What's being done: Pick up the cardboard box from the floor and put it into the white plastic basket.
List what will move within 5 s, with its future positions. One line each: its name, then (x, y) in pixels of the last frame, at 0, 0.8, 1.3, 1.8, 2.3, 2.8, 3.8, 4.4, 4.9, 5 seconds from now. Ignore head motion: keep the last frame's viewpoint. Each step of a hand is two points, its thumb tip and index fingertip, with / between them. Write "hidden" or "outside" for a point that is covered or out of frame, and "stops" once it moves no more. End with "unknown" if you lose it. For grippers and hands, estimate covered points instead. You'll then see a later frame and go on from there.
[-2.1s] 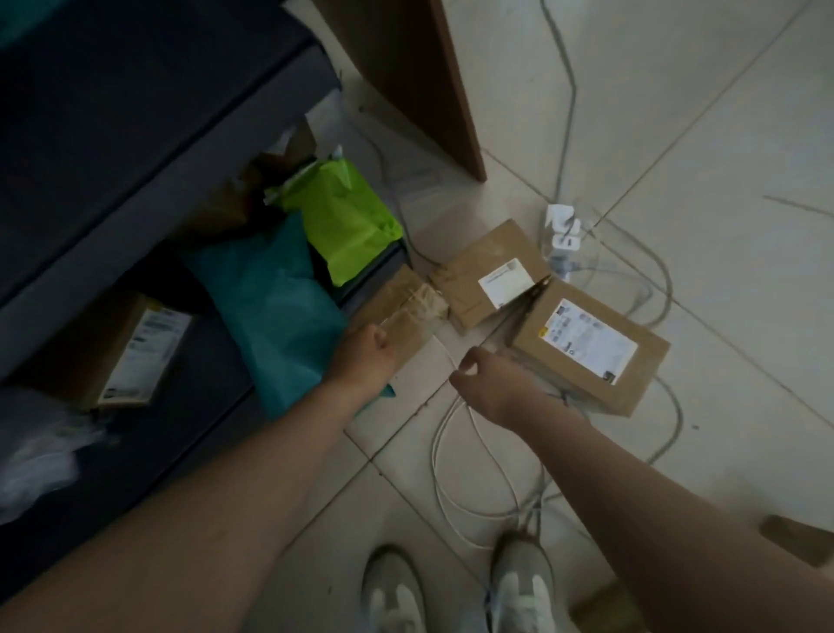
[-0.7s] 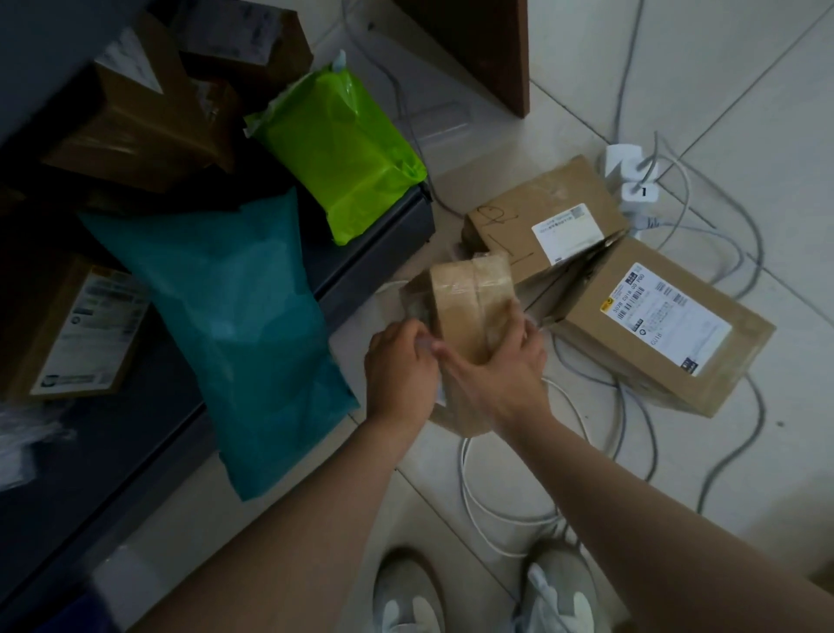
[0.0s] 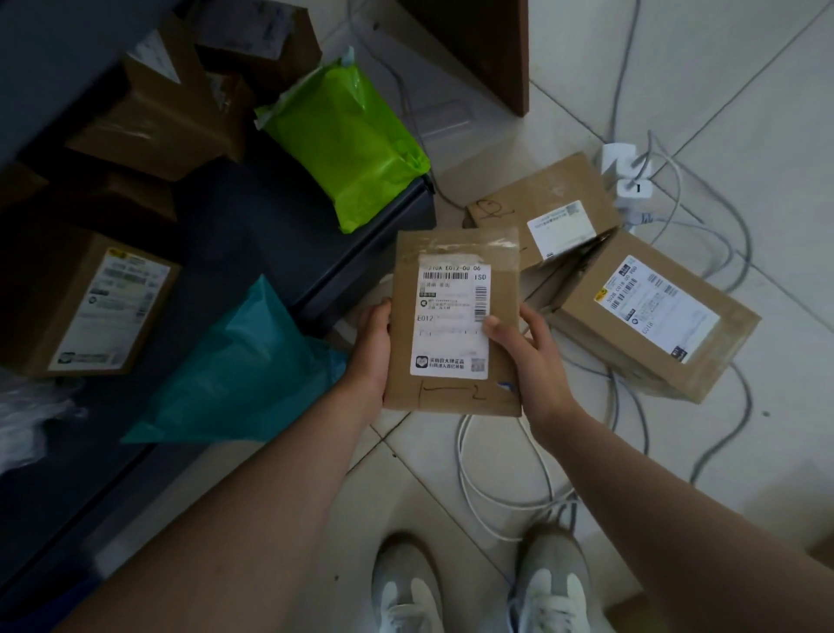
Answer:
cardboard box with large white label and handwriting: (455, 321) (547, 208) (536, 214) (511, 229) hidden hidden hidden hidden hidden hidden
left hand: (400, 293)/(411, 311) (487, 150)/(502, 162) (501, 163)/(497, 190) (451, 192)/(490, 231) unknown
right hand: (485, 327)/(502, 305) (623, 224)/(577, 226) unknown

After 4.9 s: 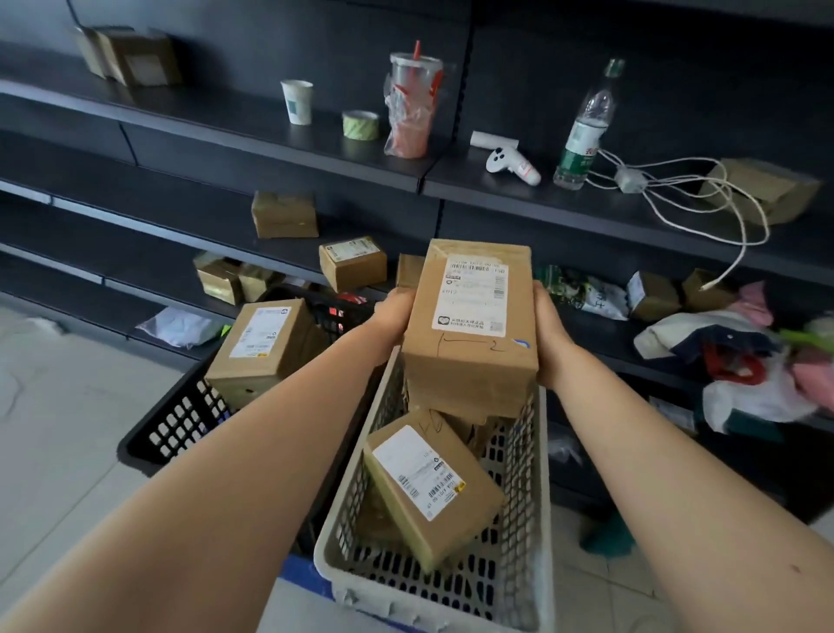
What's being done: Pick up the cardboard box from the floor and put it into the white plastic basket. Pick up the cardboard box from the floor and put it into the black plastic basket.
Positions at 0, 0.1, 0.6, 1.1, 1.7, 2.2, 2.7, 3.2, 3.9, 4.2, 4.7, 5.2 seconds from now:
cardboard box with large white label and handwriting: (472, 313) (463, 330) (434, 465) (460, 468) (469, 469) (469, 469) hidden hidden hidden hidden hidden hidden
cardboard box with small white label: (467, 398) (465, 422) (447, 569) (422, 539) (430, 542) hidden hidden hidden hidden hidden hidden hidden
left hand: (431, 290)/(437, 303) (424, 310)/(420, 304) (376, 399)/(353, 420) (391, 405)/(365, 413) (539, 355)/(542, 355) outside outside (811, 632)/outside outside outside/(745, 630) outside outside
right hand: (526, 288)/(486, 303) (510, 295)/(479, 314) (475, 374)/(446, 405) (479, 393)/(468, 405) (599, 395)/(601, 401) outside outside outside outside outside outside outside

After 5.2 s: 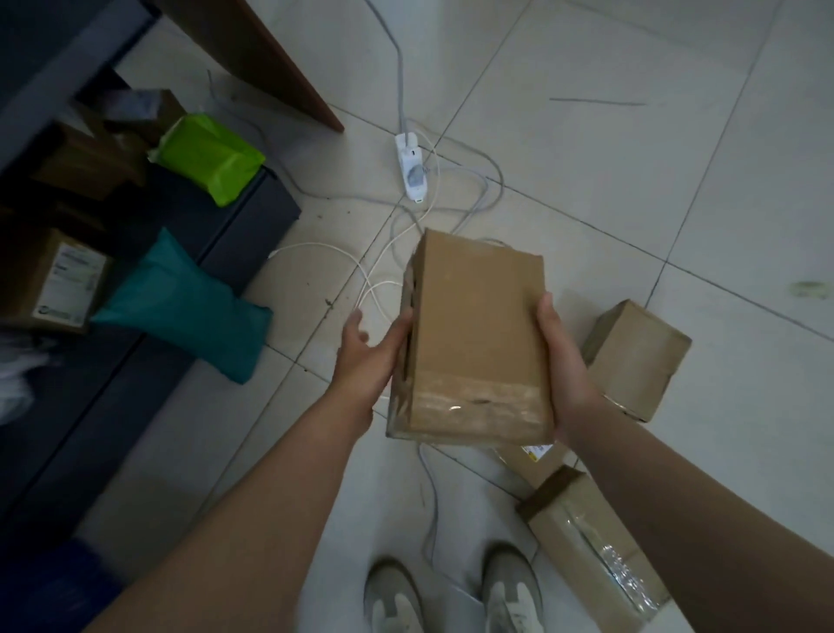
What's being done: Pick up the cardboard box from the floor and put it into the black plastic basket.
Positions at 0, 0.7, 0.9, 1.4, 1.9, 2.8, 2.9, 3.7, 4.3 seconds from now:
cardboard box with yellow-cornered label: (474, 339) (502, 413) (478, 429) (441, 450) (430, 495) stops
cardboard box with yellowish tape and label: (534, 459) (534, 459) (534, 459) (534, 459) (550, 419) (469, 387) (467, 390) (415, 383) (414, 403)
left hand: (422, 299)/(378, 304) (498, 386)/(451, 363) (450, 405)/(418, 380) (414, 468)/(402, 433) (516, 412)/(508, 399) (418, 372)/(416, 363) (421, 365)/(428, 371) (334, 376)/(367, 390) (341, 394)/(369, 402)
right hand: (537, 298)/(483, 320) (539, 424)/(532, 389) (496, 407)/(486, 411) (465, 452)/(468, 432) (568, 437)/(585, 425) (524, 367)/(496, 381) (525, 369)/(488, 384) (464, 336)/(459, 337) (458, 354)/(445, 355)

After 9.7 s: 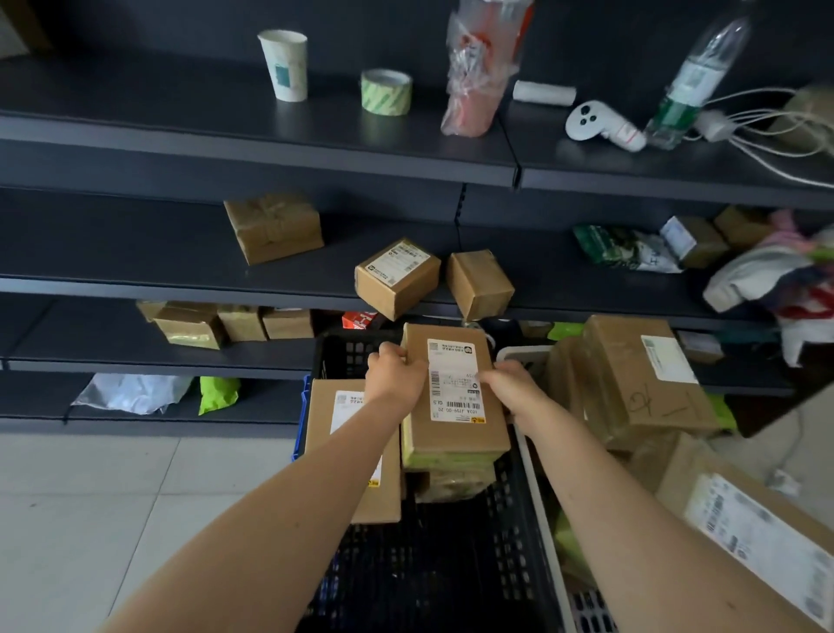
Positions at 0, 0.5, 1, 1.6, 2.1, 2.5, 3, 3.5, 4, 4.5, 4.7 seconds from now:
cardboard box with yellow-cornered label: (453, 483) (520, 541) hidden hidden hidden hidden hidden hidden hidden hidden hidden
cardboard box with yellowish tape and label: (451, 392) (492, 403) hidden hidden hidden hidden hidden hidden hidden hidden hidden
left hand: (418, 355)/(407, 355) (700, 380)/(698, 381) outside outside outside outside outside outside outside outside outside
right hand: (478, 379)/(482, 375) (733, 398)/(725, 385) outside outside outside outside outside outside outside outside outside

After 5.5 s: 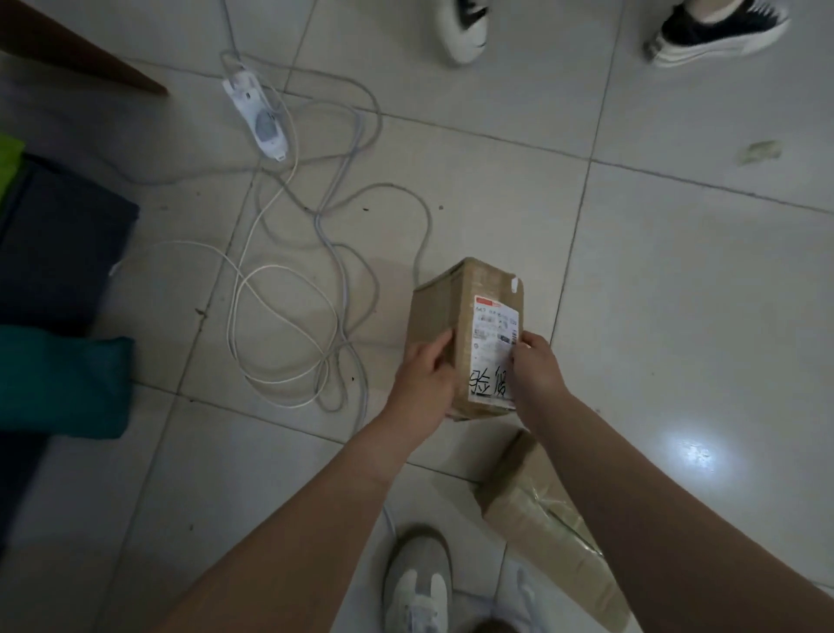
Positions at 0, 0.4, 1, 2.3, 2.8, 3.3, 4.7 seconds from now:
small cardboard box with red-marked label: (467, 337) (461, 342) (449, 347) hidden hidden hidden hidden
long cardboard box with clear-taped seam: (554, 529) (554, 529) (557, 539) (596, 355) (509, 330) (484, 319) hidden
left hand: (459, 360)/(461, 331) (496, 393)/(490, 355) (491, 496)/(491, 518) (554, 298)/(498, 314) (423, 295)/(392, 276) (480, 293)/(405, 271) unknown
right hand: (519, 349)/(507, 334) (530, 331)/(516, 335) (554, 477)/(564, 472) (696, 336)/(651, 318) (594, 326)/(572, 288) (562, 283)/(496, 307) unknown

